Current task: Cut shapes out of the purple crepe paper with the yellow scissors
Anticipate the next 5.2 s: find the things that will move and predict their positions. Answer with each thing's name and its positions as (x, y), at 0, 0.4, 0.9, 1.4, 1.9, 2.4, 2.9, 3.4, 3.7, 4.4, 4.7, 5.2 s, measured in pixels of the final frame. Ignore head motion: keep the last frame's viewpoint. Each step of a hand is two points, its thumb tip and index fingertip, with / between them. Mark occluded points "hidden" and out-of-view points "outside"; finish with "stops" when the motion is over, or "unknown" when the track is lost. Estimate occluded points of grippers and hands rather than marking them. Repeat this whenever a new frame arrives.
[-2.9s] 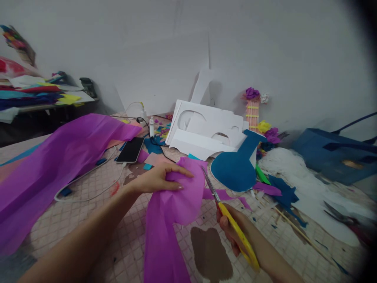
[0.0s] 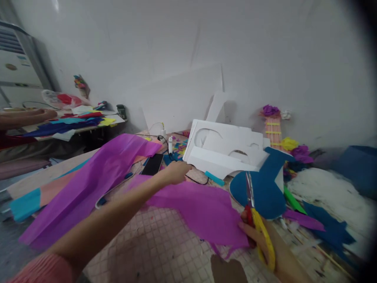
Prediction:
yellow and red scissors: (262, 211) (251, 213) (247, 216) (243, 219) (241, 218) (249, 217) (251, 215) (251, 216) (251, 215) (249, 217) (251, 216) (252, 217)
smaller purple crepe paper piece: (191, 204) (195, 210) (188, 207) (186, 206) (187, 209) (192, 212) (190, 215) (189, 214) (191, 217) (192, 216) (190, 213) (189, 211)
left hand: (190, 182)/(196, 176) (214, 198)/(220, 198) (218, 219)/(223, 208) (214, 209)/(215, 203) (212, 202)/(214, 201) (212, 191)/(209, 194) (219, 209)/(205, 203) (216, 200)/(214, 200) (221, 203)/(219, 200) (221, 213)/(220, 206) (218, 207)/(215, 201) (216, 203)/(212, 198)

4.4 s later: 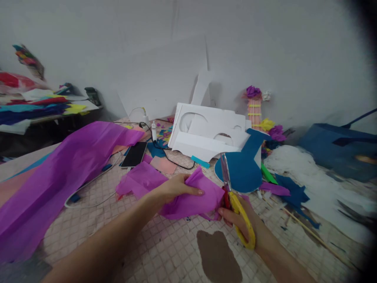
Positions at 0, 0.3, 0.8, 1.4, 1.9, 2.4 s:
yellow and red scissors: (230, 194) (233, 193) (233, 194) (237, 198) (232, 198) (228, 200)
smaller purple crepe paper piece: (177, 201) (175, 198) (174, 196) (172, 185) (174, 191) (175, 194)
left hand: (205, 194)/(204, 188) (202, 189)/(200, 184) (200, 186)/(197, 181) (200, 181)/(195, 180) (206, 190)/(201, 187) (208, 192)/(204, 185)
right hand: (216, 209)/(222, 211) (217, 203)/(218, 206) (217, 203)/(219, 203) (219, 196)/(222, 199) (210, 201)/(218, 202) (208, 204)/(211, 196)

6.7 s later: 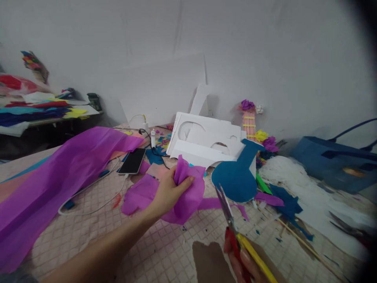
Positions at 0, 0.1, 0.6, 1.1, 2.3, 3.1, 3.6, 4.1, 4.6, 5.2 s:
yellow and red scissors: (236, 234) (239, 224) (236, 193) (235, 188) (221, 189) (252, 183) (250, 189) (247, 194) (245, 196) (240, 197)
smaller purple crepe paper piece: (174, 198) (175, 199) (181, 188) (179, 173) (177, 172) (195, 191) (188, 196) (184, 200) (183, 205) (180, 207)
left hand: (193, 177)/(189, 174) (194, 178)/(189, 176) (204, 175)/(195, 178) (193, 156)/(188, 155) (193, 146)/(186, 148) (182, 206)/(185, 170) (148, 209)/(153, 211) (145, 212)/(147, 219) (207, 194)/(205, 185) (199, 184)/(197, 182)
right hand: (232, 243)/(230, 255) (226, 231)/(225, 234) (209, 199)/(217, 194) (214, 185)/(218, 185) (203, 183)/(206, 183) (231, 184)/(237, 183) (231, 193)/(237, 193) (230, 197)/(235, 195) (228, 202)/(231, 196) (225, 205)/(228, 199)

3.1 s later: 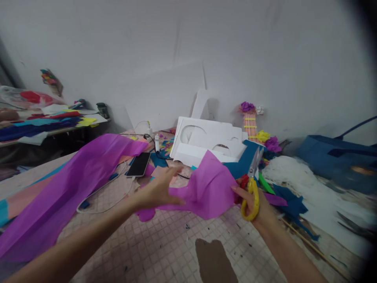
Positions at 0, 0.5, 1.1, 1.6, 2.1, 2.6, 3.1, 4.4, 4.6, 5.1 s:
yellow and red scissors: (251, 182) (250, 189) (248, 193) (245, 195) (240, 197) stops
smaller purple crepe paper piece: (197, 191) (191, 196) (187, 199) (186, 205) (184, 207) (184, 205) (182, 200) (181, 206) (181, 209) (179, 202)
left hand: (185, 205)/(187, 172) (154, 208)/(159, 209) (151, 210)/(154, 217) (210, 195)/(208, 186) (202, 185)/(200, 184) (201, 187)/(199, 188) (192, 172)/(194, 178) (204, 198)/(202, 188) (203, 209)/(203, 187) (203, 192)/(196, 188)
right hand: (231, 184)/(238, 184) (232, 193)/(239, 193) (231, 197)/(237, 195) (229, 201)/(232, 196) (225, 204)/(229, 198) (225, 205)/(228, 200) (222, 203)/(226, 198) (219, 206)/(222, 201) (219, 206)/(221, 201) (222, 195)/(226, 202)

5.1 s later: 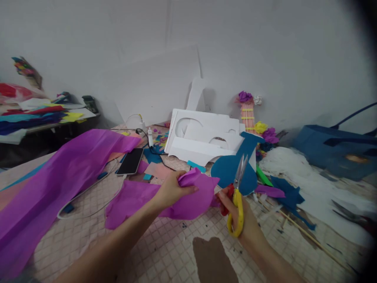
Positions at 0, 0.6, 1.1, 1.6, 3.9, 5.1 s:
yellow and red scissors: (236, 193) (233, 198) (229, 198) (229, 206) hidden hidden
smaller purple crepe paper piece: (174, 201) (175, 201) (176, 206) (171, 196) (169, 191) (175, 198)
left hand: (200, 189)/(192, 185) (197, 183)/(193, 181) (205, 192)/(202, 185) (193, 176)/(192, 172) (185, 164)/(184, 165) (192, 190)/(190, 192)
right hand: (220, 192)/(224, 198) (212, 199)/(217, 196) (209, 201)/(215, 200) (217, 207)/(216, 223) unknown

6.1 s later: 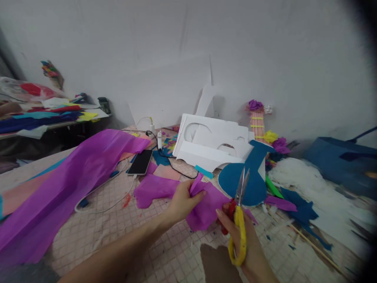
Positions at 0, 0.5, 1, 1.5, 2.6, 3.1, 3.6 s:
yellow and red scissors: (238, 211) (237, 216) (241, 217) (243, 212) hidden hidden (228, 229)
smaller purple crepe paper piece: (190, 200) (191, 202) (188, 205) (190, 214) (184, 195) (187, 199) (187, 200)
left hand: (206, 193)/(202, 192) (205, 189)/(201, 192) (209, 194)/(204, 196) (216, 220)/(212, 214) (202, 183)/(197, 183) stops

